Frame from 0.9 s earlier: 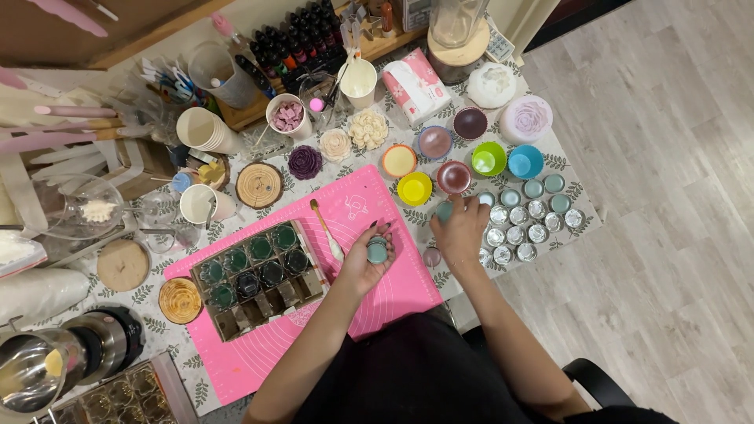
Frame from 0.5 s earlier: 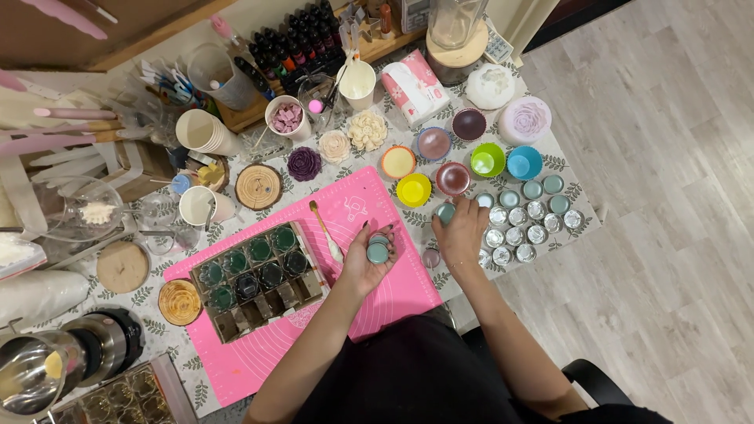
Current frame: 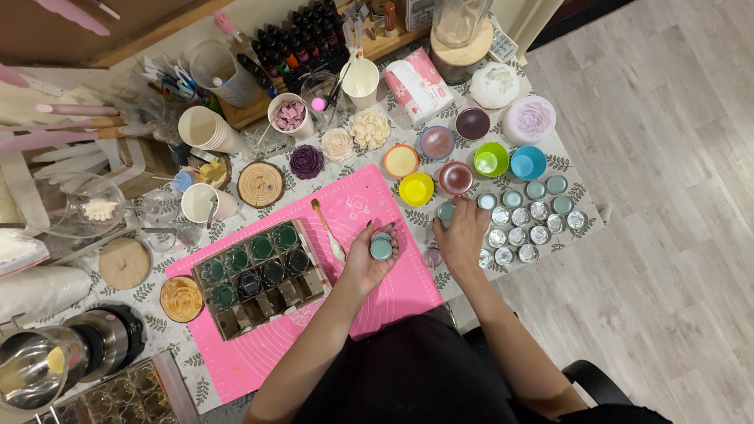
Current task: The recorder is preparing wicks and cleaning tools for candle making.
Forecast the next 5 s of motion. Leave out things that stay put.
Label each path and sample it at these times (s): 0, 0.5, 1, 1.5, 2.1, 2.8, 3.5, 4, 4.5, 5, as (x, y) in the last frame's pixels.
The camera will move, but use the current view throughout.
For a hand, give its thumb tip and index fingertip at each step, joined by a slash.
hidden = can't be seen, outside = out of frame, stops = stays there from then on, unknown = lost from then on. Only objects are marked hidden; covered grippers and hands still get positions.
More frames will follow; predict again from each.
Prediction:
teal tealight candle: (447, 212) (410, 236) (381, 251) (385, 252) (384, 255) hidden hidden hidden hidden hidden
teal tealight candle: (487, 201) (487, 201) (487, 201) (482, 201) (478, 200) (381, 255) hidden hidden hidden hidden
teal tealight candle: (511, 199) (511, 199) (511, 199) (511, 199) (511, 196) (510, 193) (386, 254) (381, 257) (386, 255) (387, 256)
teal tealight candle: (556, 185) (556, 185) (556, 185) (556, 185) (556, 185) (556, 185) (556, 185) (556, 185) (555, 180) (573, 174)
left hand: (372, 224)/(389, 228) (377, 223)/(392, 224) stops
right hand: (436, 221)/(452, 201) (403, 246)/(414, 221) (454, 224)/(464, 208) (457, 218)/(469, 200) (470, 209)/(485, 189) (497, 197)/(517, 184) (463, 210)/(478, 192) (523, 190)/(544, 175) (541, 185)/(560, 177) (558, 179)/(575, 164)

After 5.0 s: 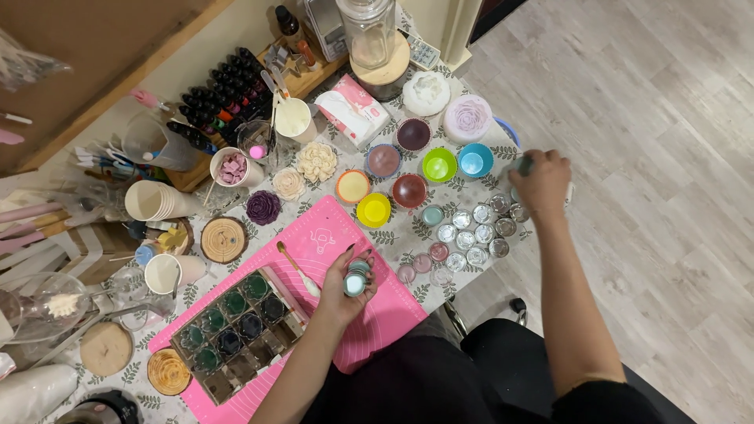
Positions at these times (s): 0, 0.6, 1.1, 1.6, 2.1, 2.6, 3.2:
teal tealight candle: hidden (518, 192) (520, 187) (525, 180) (515, 176) hidden hidden
right hand: (514, 173)/(526, 156) (511, 201)/(517, 182) (511, 196)/(520, 177) (512, 185)/(527, 171) (504, 180)/(521, 171) (427, 229)/(427, 207) (421, 233)/(434, 210)

